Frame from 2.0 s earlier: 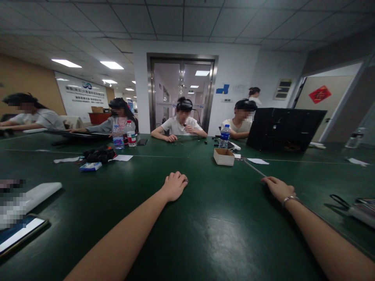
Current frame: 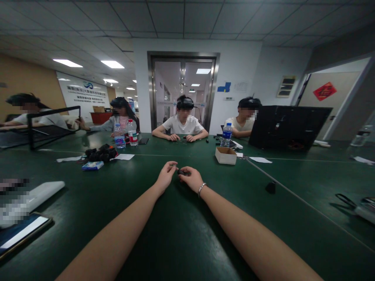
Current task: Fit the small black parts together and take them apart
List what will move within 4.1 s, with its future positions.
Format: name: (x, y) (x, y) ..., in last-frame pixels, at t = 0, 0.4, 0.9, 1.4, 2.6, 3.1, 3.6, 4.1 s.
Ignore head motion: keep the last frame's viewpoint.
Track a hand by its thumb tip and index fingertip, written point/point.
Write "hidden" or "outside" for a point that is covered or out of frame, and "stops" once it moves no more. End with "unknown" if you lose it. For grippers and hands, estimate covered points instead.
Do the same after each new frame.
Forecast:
left hand: (176, 167)/(176, 164) (178, 170)/(176, 166) (178, 168)/(177, 170) (177, 168)/(176, 173) (182, 175)/(177, 172) stops
right hand: (180, 176)/(180, 172) (181, 173)/(181, 168) (181, 173)/(182, 167) (181, 174)/(181, 169) (186, 168)/(187, 175) (185, 170)/(186, 172) (186, 167)/(186, 174) (186, 171)/(188, 178)

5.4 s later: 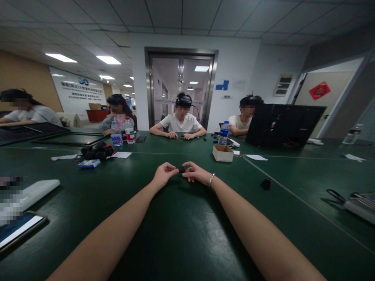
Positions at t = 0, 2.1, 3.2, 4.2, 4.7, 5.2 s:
left hand: (180, 171)/(175, 169) outside (180, 174)/(177, 169) (179, 170)/(178, 166) stops

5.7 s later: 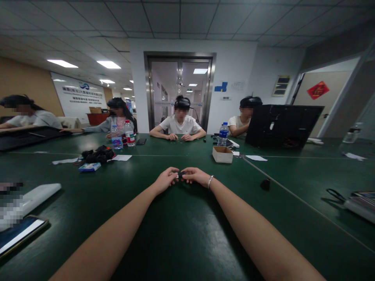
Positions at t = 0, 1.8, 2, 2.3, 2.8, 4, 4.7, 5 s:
small black part with metal tip: (177, 175) hidden hidden hidden (66, 189) stops
small black plastic housing: (265, 184) hidden (260, 179) (233, 177) (185, 173) stops
right hand: (182, 177)/(180, 174) (250, 172)/(261, 170) (253, 179)/(256, 178) (230, 179)/(228, 174) (181, 179)/(180, 165) (179, 179)/(180, 174) (178, 181)/(180, 175) (179, 179)/(182, 172)

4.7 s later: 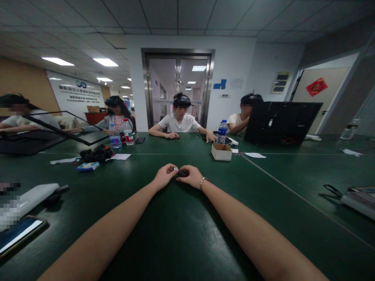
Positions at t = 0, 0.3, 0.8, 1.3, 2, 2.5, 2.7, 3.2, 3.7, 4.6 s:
right hand: (177, 179)/(179, 173) (178, 177)/(181, 170) (179, 173)/(182, 167) (180, 169)/(183, 172) (181, 166)/(182, 175) (181, 167)/(182, 174) stops

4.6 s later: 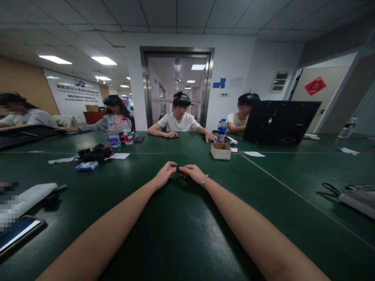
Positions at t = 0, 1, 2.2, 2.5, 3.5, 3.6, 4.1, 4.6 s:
right hand: (179, 168)/(181, 175) (179, 170)/(180, 174) (179, 170)/(180, 173) (179, 170)/(179, 173) (179, 170)/(180, 173) (179, 170)/(179, 173) (179, 172)/(179, 173) (173, 181)/(173, 174)

